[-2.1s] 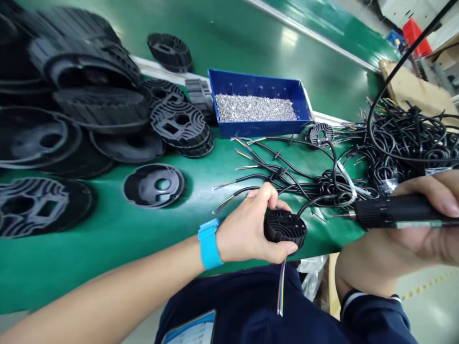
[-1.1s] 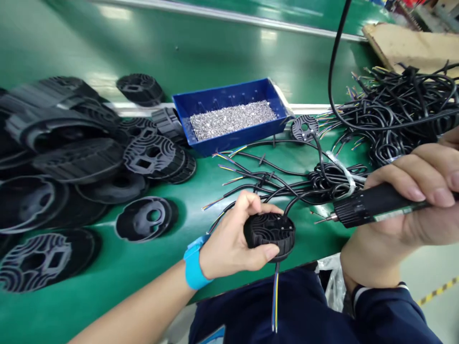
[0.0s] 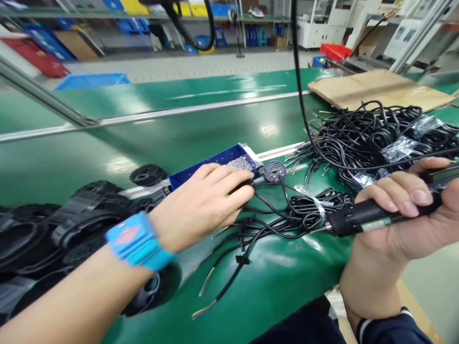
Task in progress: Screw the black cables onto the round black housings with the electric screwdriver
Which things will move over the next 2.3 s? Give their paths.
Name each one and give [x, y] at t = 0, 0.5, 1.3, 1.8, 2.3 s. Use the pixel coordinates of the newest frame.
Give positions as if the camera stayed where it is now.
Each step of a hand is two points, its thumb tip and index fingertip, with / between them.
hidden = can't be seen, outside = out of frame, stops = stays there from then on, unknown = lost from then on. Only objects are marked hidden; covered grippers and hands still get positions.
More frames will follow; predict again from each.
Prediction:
black electric screwdriver: [387, 210] [405, 203] [447, 215] [295, 172] [291, 171]
round black housing with cable: [240, 186] [295, 173] stops
left hand: [240, 204]/[246, 200] [284, 159]/[289, 159] [242, 209]/[246, 199] [268, 192]/[281, 185] [277, 196]/[279, 195]
right hand: outside/[440, 165] outside/[434, 168] outside/[429, 184] [295, 182]/[299, 173] [300, 179]/[303, 169]

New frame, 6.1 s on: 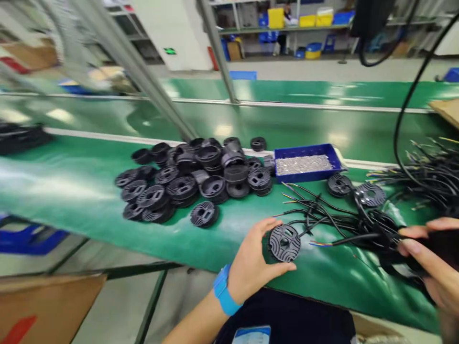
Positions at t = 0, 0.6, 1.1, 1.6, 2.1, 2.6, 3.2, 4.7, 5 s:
black electric screwdriver: [437, 250] outside [393, 249] [346, 255] [342, 262] [352, 268] [428, 259] hidden hidden
round black housing: [283, 244] [301, 264] [316, 267] [329, 267] hidden hidden [345, 250] [342, 240] [343, 241]
black cable: [362, 238] [350, 246] [343, 251] hidden hidden hidden hidden [362, 266] [362, 266]
left hand: [291, 264]/[274, 219] [299, 293]/[293, 234] [314, 299]/[311, 238] [327, 287]/[334, 249] [327, 279]/[327, 247] [330, 260]/[345, 265] [336, 267]/[345, 258] [340, 254]/[341, 241] [340, 256]/[345, 244]
right hand: [405, 243]/[428, 229] [393, 243]/[411, 230] [372, 256]/[372, 240] [359, 263]/[347, 246] [358, 264]/[347, 250] [361, 269]/[348, 252] [385, 260]/[391, 242] unknown

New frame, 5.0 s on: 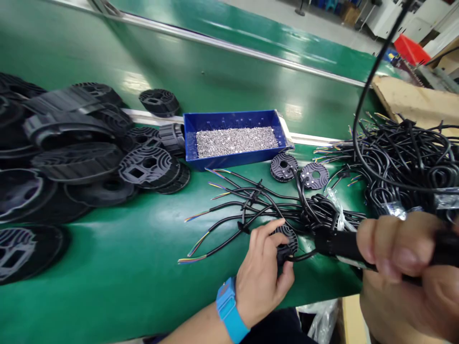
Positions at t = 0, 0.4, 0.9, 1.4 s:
black electric screwdriver: hidden [378, 245] [350, 232] [348, 236]
left hand: [281, 255]/[287, 243] [279, 253]/[281, 242] [279, 252]/[276, 266] [284, 255]/[287, 252]

